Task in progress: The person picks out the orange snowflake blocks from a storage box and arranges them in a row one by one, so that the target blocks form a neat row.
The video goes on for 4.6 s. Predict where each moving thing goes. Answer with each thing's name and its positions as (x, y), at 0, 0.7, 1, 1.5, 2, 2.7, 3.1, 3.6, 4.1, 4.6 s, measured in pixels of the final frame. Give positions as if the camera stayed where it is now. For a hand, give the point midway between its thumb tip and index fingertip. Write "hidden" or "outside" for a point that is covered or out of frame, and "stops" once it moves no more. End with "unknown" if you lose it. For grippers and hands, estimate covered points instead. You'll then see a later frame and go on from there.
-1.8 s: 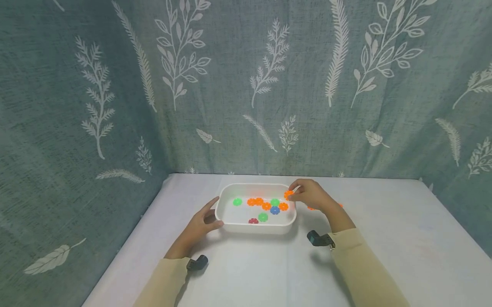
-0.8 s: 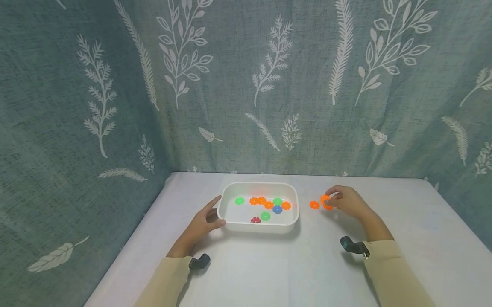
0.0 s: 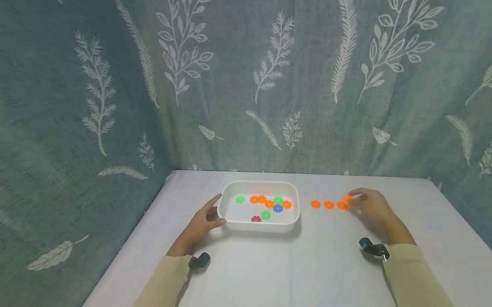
orange snowflake block: (348, 199) (354, 203) stops
right hand: (341, 199) (347, 202) (348, 203) (348, 204) (348, 204) (329, 192) (302, 185) (274, 183) (256, 187) (256, 195)

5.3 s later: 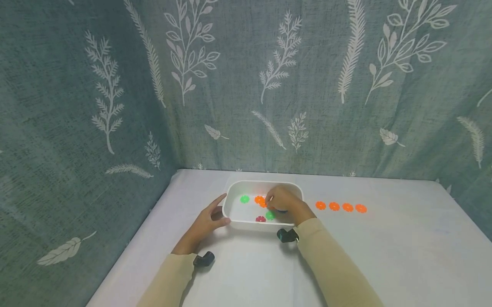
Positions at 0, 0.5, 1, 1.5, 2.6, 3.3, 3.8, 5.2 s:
orange snowflake block: (264, 203) (264, 202) (263, 202) (262, 198) (283, 187) (311, 188) (329, 193) (362, 203)
right hand: (262, 203) (259, 203) (261, 201) (258, 196) (277, 184) (306, 185) (324, 189) (358, 198)

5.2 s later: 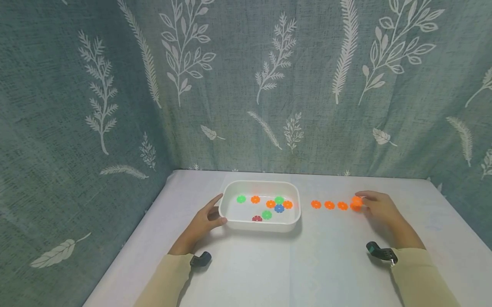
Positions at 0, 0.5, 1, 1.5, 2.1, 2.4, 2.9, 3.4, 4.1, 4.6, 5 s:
orange snowflake block: (357, 201) (368, 204) (369, 206) stops
right hand: (352, 197) (362, 200) (364, 202) (361, 206) (361, 207) unknown

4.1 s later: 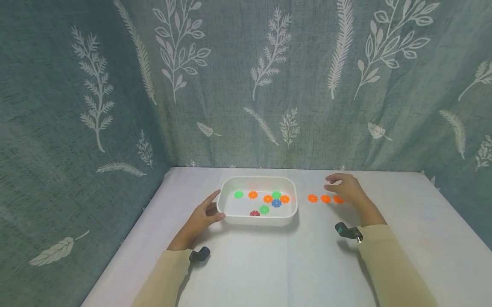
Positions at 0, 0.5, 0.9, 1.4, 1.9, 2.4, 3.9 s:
right hand: (318, 183) (292, 179) (273, 179) (254, 184) (248, 193) (248, 199) (249, 200)

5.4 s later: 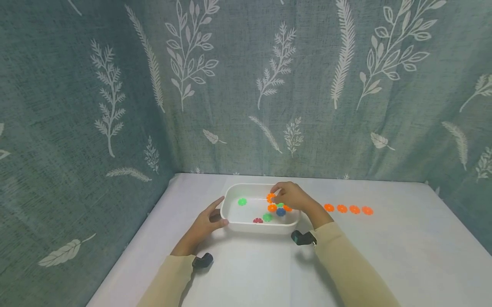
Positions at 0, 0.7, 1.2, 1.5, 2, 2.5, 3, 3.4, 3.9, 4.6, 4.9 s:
orange snowflake block: (271, 198) (290, 197) (305, 198) (314, 199) (330, 202) (347, 204) (360, 206) (369, 207) (374, 205) (380, 208) (380, 209)
right hand: (265, 197) (284, 196) (298, 197) (308, 198) (323, 201) (340, 204) (353, 206) (362, 206) (368, 204) (376, 207) (378, 208)

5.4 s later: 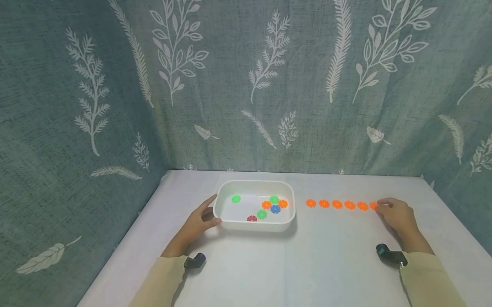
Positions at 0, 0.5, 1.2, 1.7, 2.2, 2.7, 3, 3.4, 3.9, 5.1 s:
right hand: (372, 205) (371, 204) (339, 186) (310, 181) (286, 181) (271, 182) (259, 187) (256, 193) (255, 198) (252, 205)

